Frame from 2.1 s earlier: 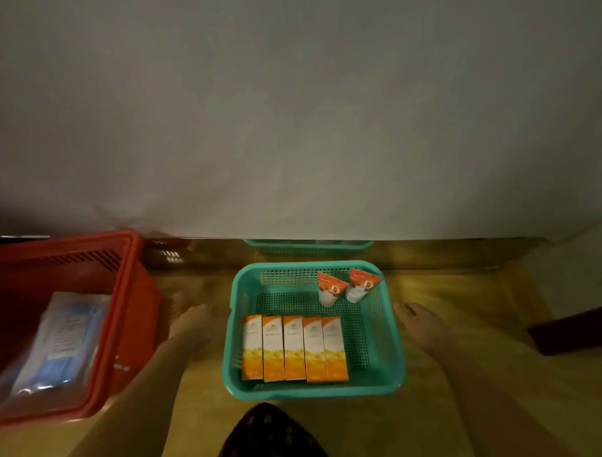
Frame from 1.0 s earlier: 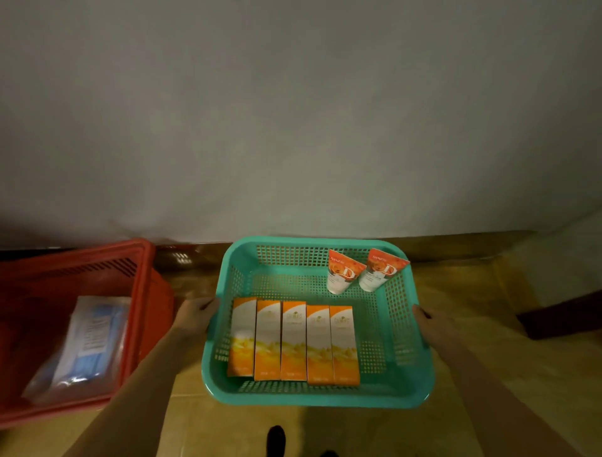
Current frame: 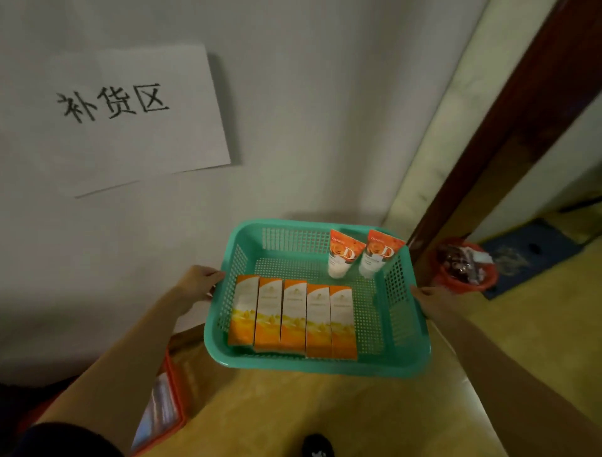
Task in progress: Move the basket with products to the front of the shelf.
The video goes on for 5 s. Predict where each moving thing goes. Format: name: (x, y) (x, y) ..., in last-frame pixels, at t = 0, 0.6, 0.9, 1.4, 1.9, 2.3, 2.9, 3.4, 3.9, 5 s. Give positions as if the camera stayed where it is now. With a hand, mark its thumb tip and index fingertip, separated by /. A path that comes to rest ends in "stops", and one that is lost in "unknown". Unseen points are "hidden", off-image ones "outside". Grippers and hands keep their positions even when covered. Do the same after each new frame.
green plastic basket: (318, 300) outside outside hidden hidden hidden hidden hidden hidden hidden
orange and white box: (244, 311) (335, 381) outside outside hidden hidden hidden hidden hidden hidden
orange and white box: (268, 315) (354, 406) outside outside hidden hidden hidden hidden hidden hidden
orange and white box: (293, 317) (377, 434) outside outside hidden hidden hidden hidden hidden hidden
orange and white box: (318, 321) outside outside outside hidden hidden hidden hidden hidden hidden
orange and white box: (343, 322) outside outside hidden hidden hidden hidden hidden hidden hidden
left hand: (224, 274)/(227, 281) (345, 321)/(342, 330) (430, 449)/(420, 445) outside unknown
right hand: (407, 286)/(407, 299) outside outside unknown

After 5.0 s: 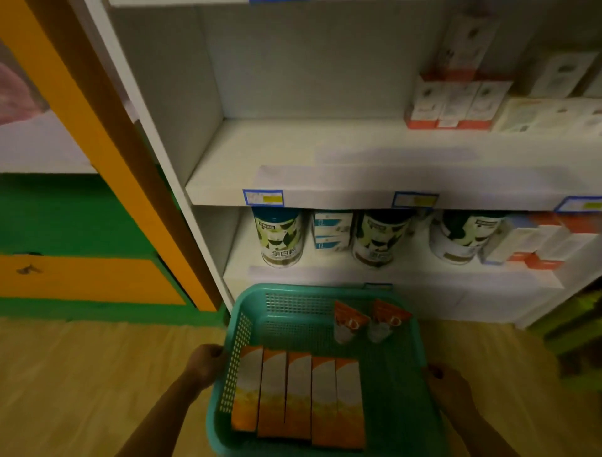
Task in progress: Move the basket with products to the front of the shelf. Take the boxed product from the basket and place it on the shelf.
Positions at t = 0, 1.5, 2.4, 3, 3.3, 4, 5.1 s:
green plastic basket: (325, 377) (322, 340) stops
orange and white box: (247, 389) (264, 392) (253, 391) (247, 348) (229, 270) outside outside
orange and white box: (273, 393) (285, 394) (282, 392) (290, 372) (296, 277) outside outside
orange and white box: (350, 403) (347, 387) stops
left hand: (229, 349)/(234, 363) (262, 354)/(277, 340) (253, 372)/(251, 355) (247, 329)/(248, 312) (225, 244)/(227, 219) outside outside
right hand: (424, 367)/(423, 367) (286, 376)/(286, 345) (289, 377)/(287, 353) (280, 370)/(281, 351) (284, 264)/(287, 234) outside outside

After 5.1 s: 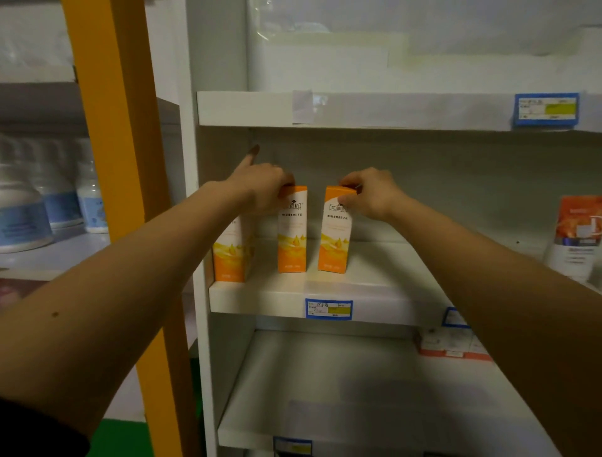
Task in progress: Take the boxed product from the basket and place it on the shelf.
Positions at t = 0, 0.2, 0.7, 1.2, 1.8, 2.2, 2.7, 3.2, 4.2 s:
orange and white box: outside outside outside outside outside outside outside outside (385, 232)
orange and white box: outside outside outside outside outside outside outside outside (440, 239)
left hand: (289, 190)/(291, 183) (287, 194)/(290, 182) (315, 257)/(321, 230) outside outside outside outside outside (389, 200)/(379, 177)
right hand: (337, 194)/(338, 176) (332, 197)/(334, 182) (374, 254)/(370, 235) outside outside outside outside outside (448, 211)/(437, 181)

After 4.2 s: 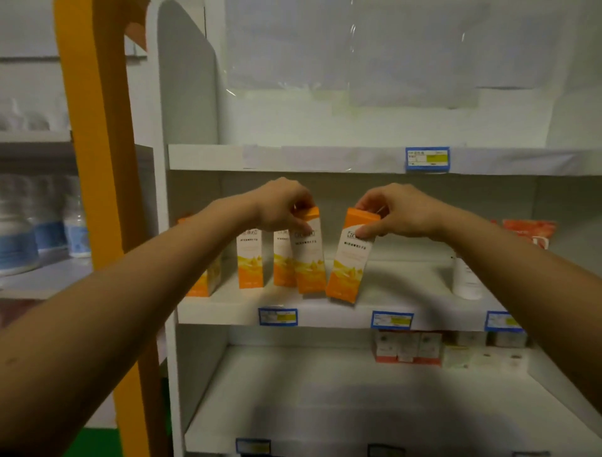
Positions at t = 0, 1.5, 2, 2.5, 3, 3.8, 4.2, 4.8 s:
orange and white box: outside outside outside outside outside outside outside (316, 418)
orange and white box: hidden hidden outside outside outside outside outside (384, 400)
left hand: (313, 226)/(310, 208) (315, 259)/(326, 240) (296, 456)/(300, 430) outside outside outside outside (321, 395)/(314, 368)
right hand: (355, 234)/(352, 211) (363, 261)/(360, 237) (354, 439)/(344, 419) outside outside outside outside (379, 371)/(377, 345)

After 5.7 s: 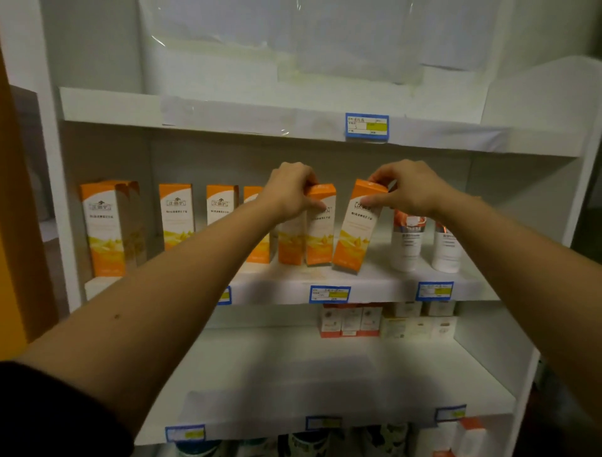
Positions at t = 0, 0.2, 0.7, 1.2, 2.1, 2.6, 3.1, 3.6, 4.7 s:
orange and white box: outside outside outside outside outside outside outside outside (163, 263)
orange and white box: outside outside outside outside outside outside outside outside (237, 283)
left hand: (327, 204)/(319, 185) (325, 206)/(320, 190) (318, 203)/(322, 183) (303, 221)/(308, 187) outside outside outside outside (174, 235)/(185, 217)
right hand: (357, 199)/(364, 181) (359, 201)/(366, 185) (358, 204)/(361, 189) (359, 223)/(364, 185) outside outside outside outside (235, 260)/(239, 229)

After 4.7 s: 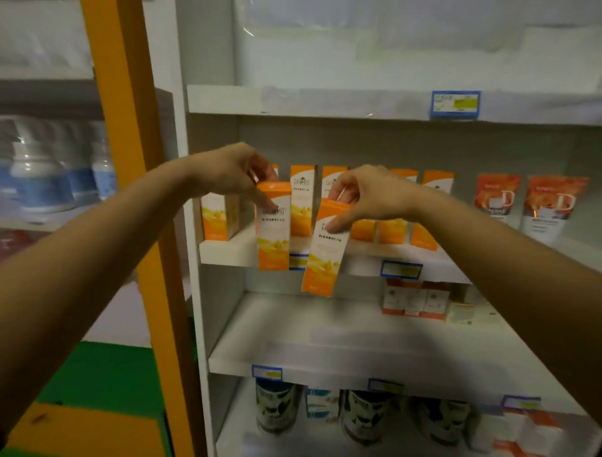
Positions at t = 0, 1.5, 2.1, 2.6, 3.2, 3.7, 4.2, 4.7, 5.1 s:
orange and white box: (274, 226) (259, 203) stops
orange and white box: (327, 248) (292, 204) stops
orange and white box: outside outside outside outside outside outside (309, 451) (314, 279) (328, 203)
orange and white box: outside outside outside outside outside outside outside (381, 300) (377, 207)
left hand: (275, 205)/(282, 191) (270, 207)/(272, 184) (307, 432)/(305, 417) outside outside outside (311, 438)/(303, 416) (316, 258)/(313, 235) (336, 182)/(331, 166)
right hand: (324, 229)/(325, 203) (319, 212)/(317, 194) (339, 434)/(334, 414) outside outside outside (346, 450)/(345, 420) (367, 271)/(364, 247) (370, 186)/(370, 164)

